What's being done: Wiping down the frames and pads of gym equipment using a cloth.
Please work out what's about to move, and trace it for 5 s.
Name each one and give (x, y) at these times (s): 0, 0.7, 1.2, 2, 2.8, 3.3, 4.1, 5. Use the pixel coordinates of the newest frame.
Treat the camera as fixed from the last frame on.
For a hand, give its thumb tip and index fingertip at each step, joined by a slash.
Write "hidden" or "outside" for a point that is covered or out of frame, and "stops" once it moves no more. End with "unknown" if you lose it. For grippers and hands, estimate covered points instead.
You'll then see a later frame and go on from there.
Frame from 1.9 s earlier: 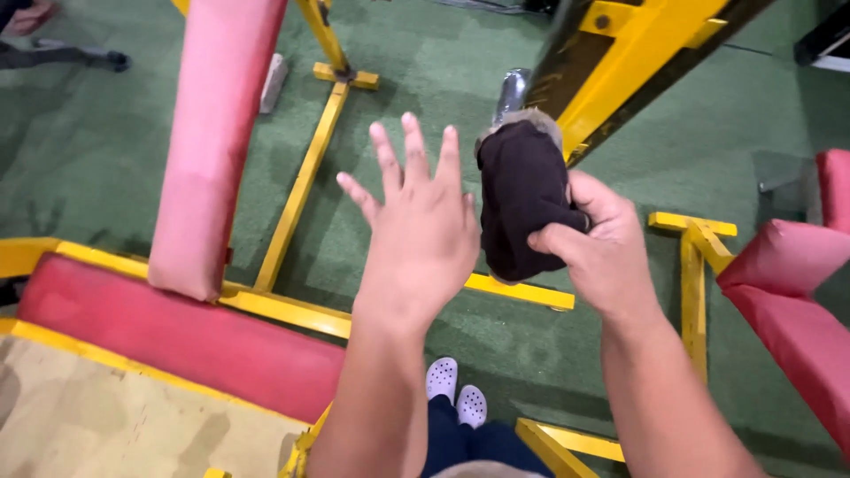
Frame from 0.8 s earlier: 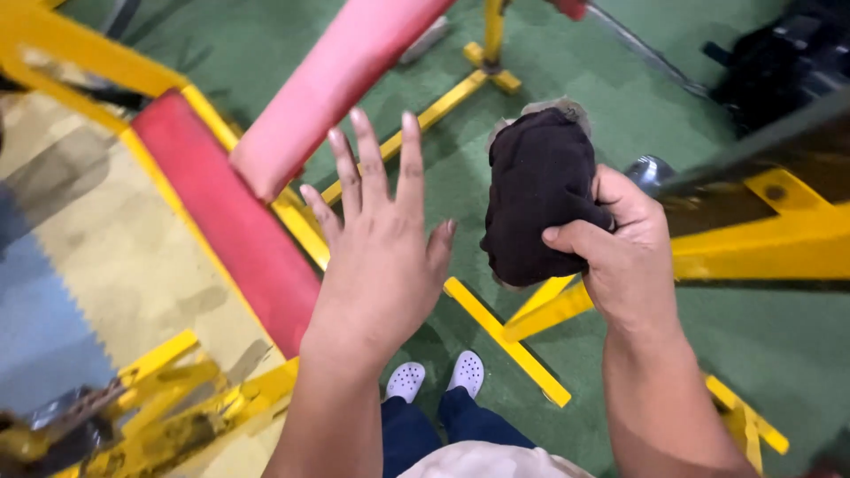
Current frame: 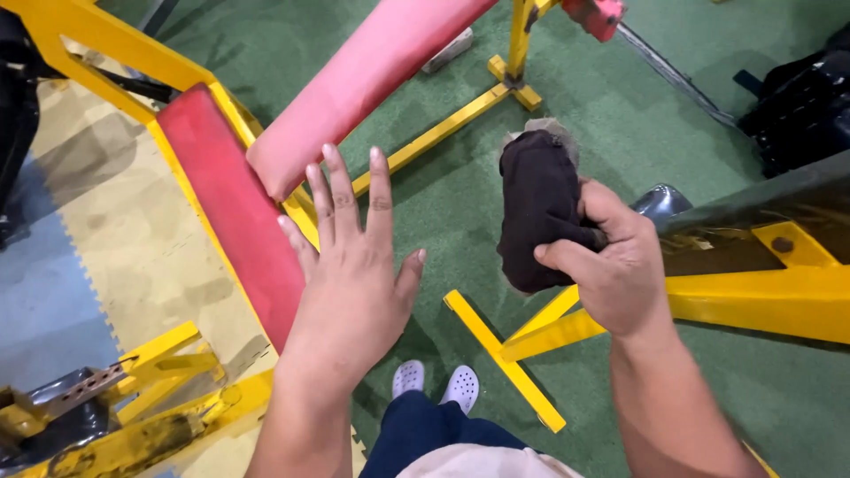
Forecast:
black and olive cleaning cloth: (541, 207) (518, 91) outside outside outside outside outside outside
left hand: (421, 251)/(370, 156) (420, 131)/(407, 27) outside outside outside outside outside outside
right hand: (550, 258)/(549, 226) (525, 138)/(524, 110) outside outside outside outside outside outside

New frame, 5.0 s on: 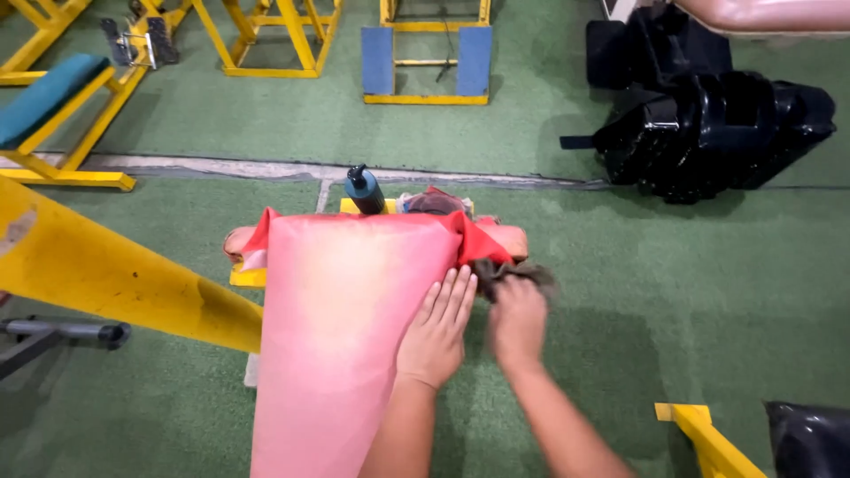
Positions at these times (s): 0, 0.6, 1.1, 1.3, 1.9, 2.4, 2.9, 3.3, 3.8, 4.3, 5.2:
black and olive cleaning cloth: (513, 278) (521, 279) (521, 277) (545, 292) (521, 286) (479, 297) (500, 289) (515, 302) (522, 263) (531, 295) (525, 303)
right hand: (490, 301)/(488, 285) (500, 303)/(500, 281) (516, 313)/(510, 285) (545, 306)/(542, 291) (522, 278)/(513, 287) (483, 283)/(470, 280) (511, 276)/(506, 274) (536, 289)/(530, 293) (505, 263)/(517, 260) (533, 277)/(533, 283) (522, 312)/(521, 314)

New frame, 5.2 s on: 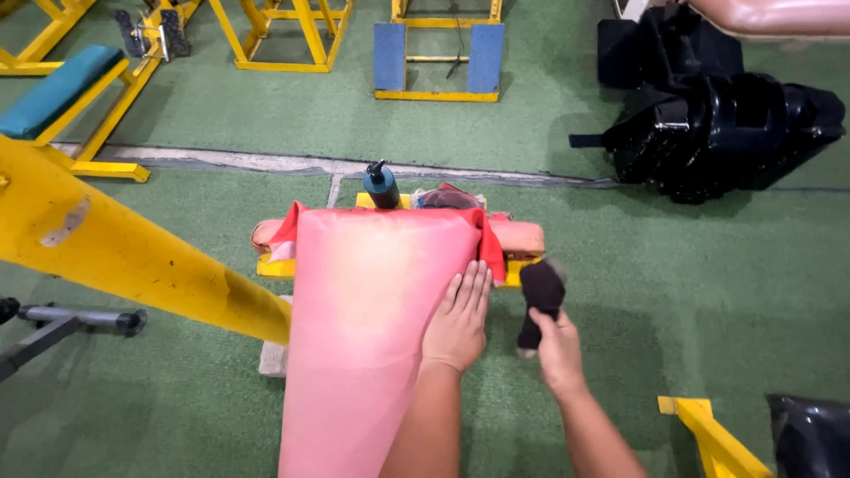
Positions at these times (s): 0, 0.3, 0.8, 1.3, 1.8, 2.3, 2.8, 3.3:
black and olive cleaning cloth: (539, 300) (554, 295) (642, 302) (738, 222) (810, 53) outside outside outside
left hand: (477, 316)/(487, 270) (493, 337)/(496, 273) (533, 370)/(532, 302) (624, 324)/(608, 239) (692, 187)/(658, 72) (624, 1)/outside outside outside
right hand: (536, 309)/(535, 311) (547, 317)/(547, 311) (625, 345)/(635, 291) (755, 292)/(729, 211) (835, 130)/(809, 37) outside outside outside

